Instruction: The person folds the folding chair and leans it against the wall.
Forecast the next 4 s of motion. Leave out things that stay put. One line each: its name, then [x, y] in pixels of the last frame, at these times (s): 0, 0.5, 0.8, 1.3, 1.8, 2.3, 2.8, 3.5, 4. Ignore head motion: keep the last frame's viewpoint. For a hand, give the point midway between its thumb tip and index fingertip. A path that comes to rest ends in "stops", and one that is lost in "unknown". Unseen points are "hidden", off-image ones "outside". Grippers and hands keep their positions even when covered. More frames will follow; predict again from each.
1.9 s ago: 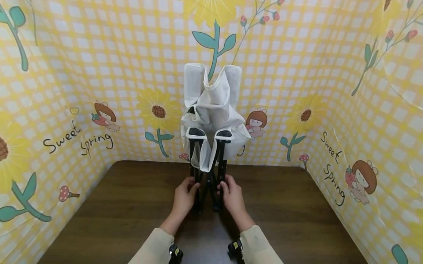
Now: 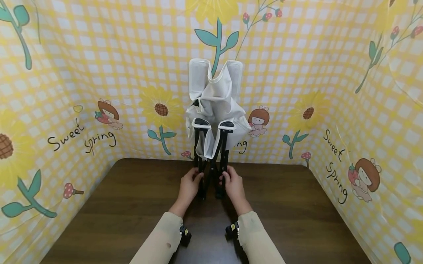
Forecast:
left hand: [195, 172] [196, 170] [196, 169] [196, 168] [195, 166] [195, 165] stops

